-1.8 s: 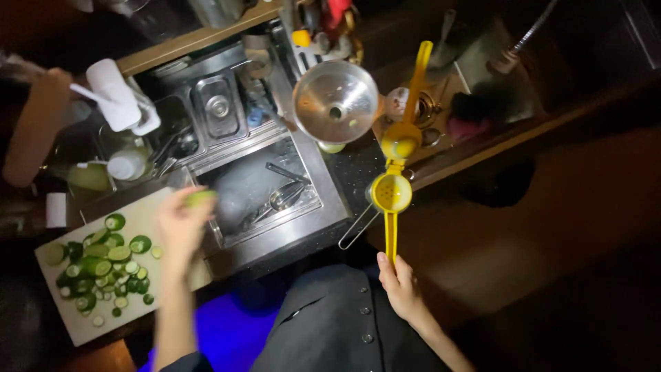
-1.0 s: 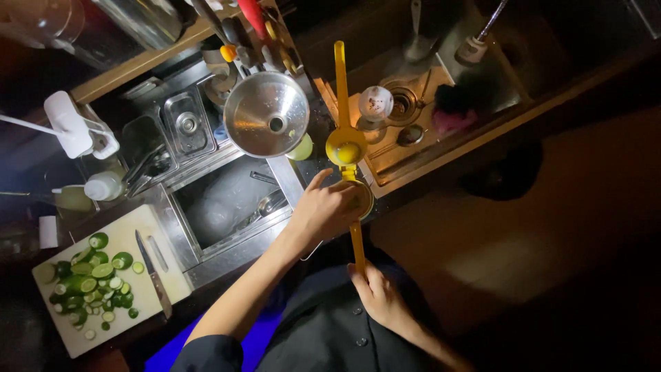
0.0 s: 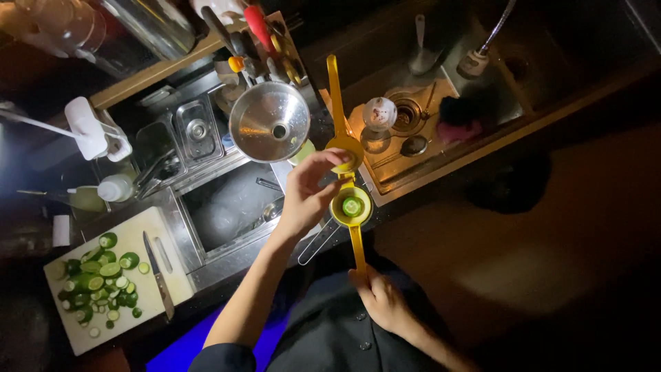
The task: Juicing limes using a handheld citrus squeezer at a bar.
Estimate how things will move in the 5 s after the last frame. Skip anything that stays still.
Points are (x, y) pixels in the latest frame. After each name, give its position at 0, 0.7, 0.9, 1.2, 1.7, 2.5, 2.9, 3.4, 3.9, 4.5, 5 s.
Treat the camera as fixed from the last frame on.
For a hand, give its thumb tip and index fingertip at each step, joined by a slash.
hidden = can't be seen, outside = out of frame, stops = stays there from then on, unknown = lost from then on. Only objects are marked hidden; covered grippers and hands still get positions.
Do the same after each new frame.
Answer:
yellow citrus squeezer: (349, 194) (353, 195) (354, 195) (358, 191) (353, 208) (365, 214) (354, 208) (350, 208) (339, 182) (340, 188) (351, 188)
lime half: (352, 207) (356, 207) (358, 207) (359, 202) hidden hidden hidden hidden (334, 201) (335, 203) hidden
left hand: (340, 186)/(341, 165) (347, 125)/(352, 108) (364, 80)/(352, 46) (375, 43)/(356, 13) (334, 239)/(331, 249) (379, 246)/(372, 225) (372, 231)/(371, 240) (349, 227)/(364, 240) (339, 228)/(346, 242) (336, 229)/(339, 250) (344, 219)/(352, 242)
right hand: (356, 280)/(356, 272) (360, 278)/(358, 278) (360, 274)/(363, 284) (359, 268)/(365, 283) (360, 274)/(360, 273) (389, 273)/(392, 282) (381, 261)/(385, 258) (361, 253)/(378, 261) (337, 203)/(340, 195) (338, 209)/(350, 202) (631, 178)/(654, 181)

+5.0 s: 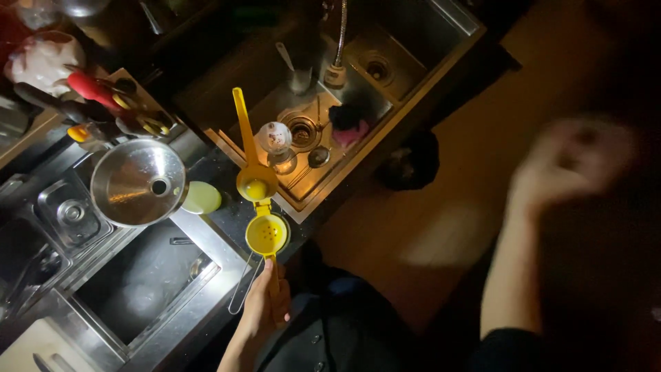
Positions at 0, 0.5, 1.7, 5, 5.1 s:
yellow citrus squeezer: (265, 224) (271, 229) (278, 223) (271, 263) (272, 258)
left hand: (268, 258)/(282, 279) (279, 265)/(293, 268) (96, 250)/(80, 230) (275, 272)/(294, 287) (270, 272)/(292, 282)
right hand: (486, 145)/(502, 143) (296, 314)/(309, 318) (285, 307)/(293, 315) (297, 324)/(310, 315) (288, 323)/(305, 318)

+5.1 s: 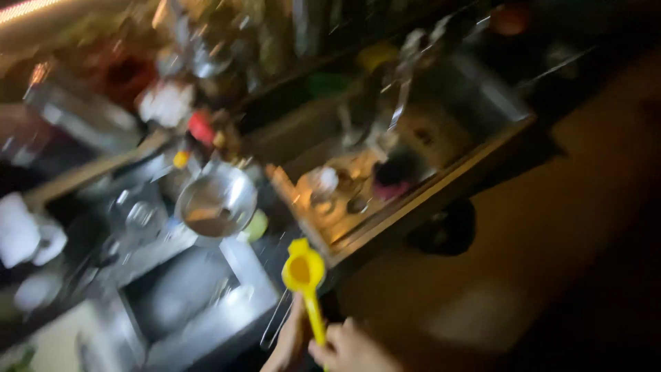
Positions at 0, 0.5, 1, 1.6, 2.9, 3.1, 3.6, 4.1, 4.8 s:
yellow citrus squeezer: (305, 279) (297, 250) (305, 250) (303, 256) (318, 245) (316, 246) (319, 245) (314, 253) (319, 252)
lime half: hidden hidden hidden hidden hidden hidden hidden (238, 278) (315, 267)
left hand: (300, 293)/(318, 308) (306, 297)/(310, 308) (308, 297)/(309, 311) (307, 295)/(311, 312) outside outside (42, 368)/outside (221, 289)/(236, 259) (319, 275)/(311, 263)
right hand: (312, 346)/(327, 346) (299, 274)/(307, 271) (326, 266)/(341, 265) (437, 294)/(436, 296) (322, 330)/(320, 337) (325, 329)/(323, 334) (327, 332)/(324, 338) (311, 343)/(310, 348) (309, 347)/(312, 354)

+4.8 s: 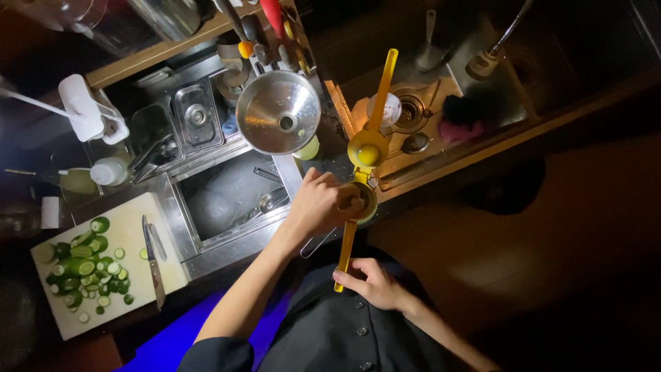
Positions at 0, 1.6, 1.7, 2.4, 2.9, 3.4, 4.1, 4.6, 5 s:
yellow citrus squeezer: (360, 188) (342, 209) (343, 208) (348, 202) (342, 202) (344, 185) (346, 179) (350, 188) (348, 180)
lime half: (355, 202) hidden hidden hidden hidden (348, 195) (345, 199) (398, 169) (637, 177)
left hand: (358, 211)/(352, 197) (339, 235)/(351, 234) (342, 233)/(354, 231) (364, 224)/(371, 234) (362, 221)/(362, 240) (343, 222)/(349, 249) (349, 225)/(348, 246) (352, 226)/(359, 242) (352, 223)/(357, 240)
right hand: (337, 276)/(338, 282) (347, 275)/(348, 275) (349, 270)/(348, 271) (365, 251)/(378, 245) (363, 250)/(373, 246) (387, 143)/(350, 180) (349, 206)/(356, 191) (410, 187)/(417, 193) (603, 194)/(651, 194)

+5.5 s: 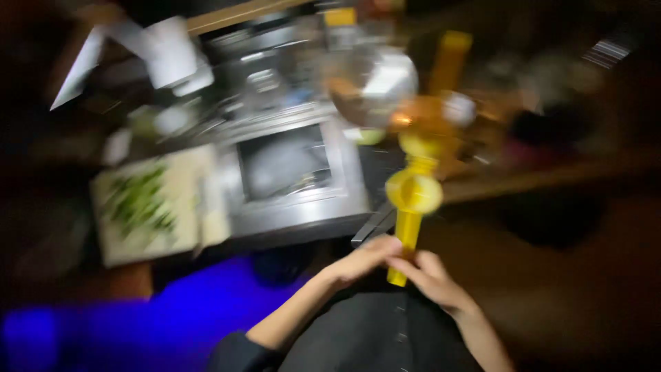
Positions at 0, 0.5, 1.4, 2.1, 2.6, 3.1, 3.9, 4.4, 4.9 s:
yellow citrus squeezer: (415, 183) (428, 180) (419, 179) (416, 177) (412, 180) (411, 201) (408, 203) (412, 199) (419, 176)
lime half: hidden hidden (126, 176) (411, 188) (407, 192) hidden hidden hidden (411, 192)
left hand: (390, 245)/(396, 255) (149, 194)/(135, 192) (136, 181)/(122, 175) (407, 204)/(410, 178) (425, 140)/(417, 120) (397, 205)/(392, 207) (416, 231)/(414, 250) (402, 218)/(423, 238) (408, 226)/(404, 241)
right hand: (396, 263)/(390, 266) (419, 256)/(411, 261) (404, 260)/(396, 268) (395, 261)/(388, 268) (390, 260)/(384, 270) (399, 264)/(388, 265) (396, 269)/(400, 276) (413, 261)/(410, 263) (409, 199)/(418, 188)

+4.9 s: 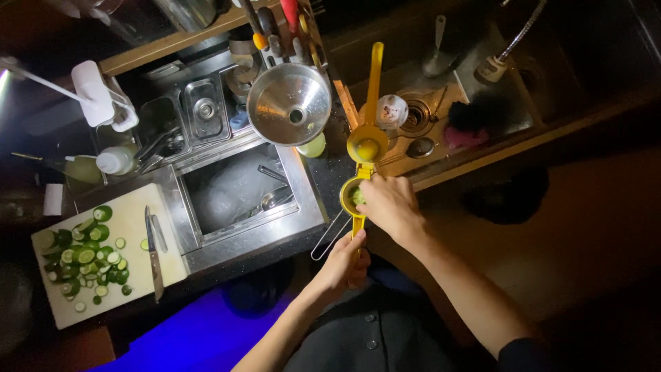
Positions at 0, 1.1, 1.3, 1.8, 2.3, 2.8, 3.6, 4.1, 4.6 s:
yellow citrus squeezer: (362, 180) (359, 184) (358, 186) (376, 185) (375, 182) (363, 189) (356, 187) stops
lime half: (102, 214) (102, 214) (102, 214) (102, 214) (98, 221) (129, 228) (303, 194) (359, 201) (356, 201)
left hand: (362, 230)/(361, 244) (359, 229)/(364, 241) (357, 231)/(363, 241) (212, 263)/(219, 264) (108, 221)/(98, 214) (144, 217)/(131, 213) (299, 212)/(293, 183) (358, 183)/(353, 171) (344, 141)/(367, 160)
right hand: (358, 203)/(365, 191) (487, 237)/(491, 238) (385, 264)/(387, 281) (366, 275)/(362, 283) (372, 271)/(367, 279) (359, 279)/(355, 287) (349, 277)/(345, 286) (354, 279)/(351, 285) (362, 279)/(356, 284)

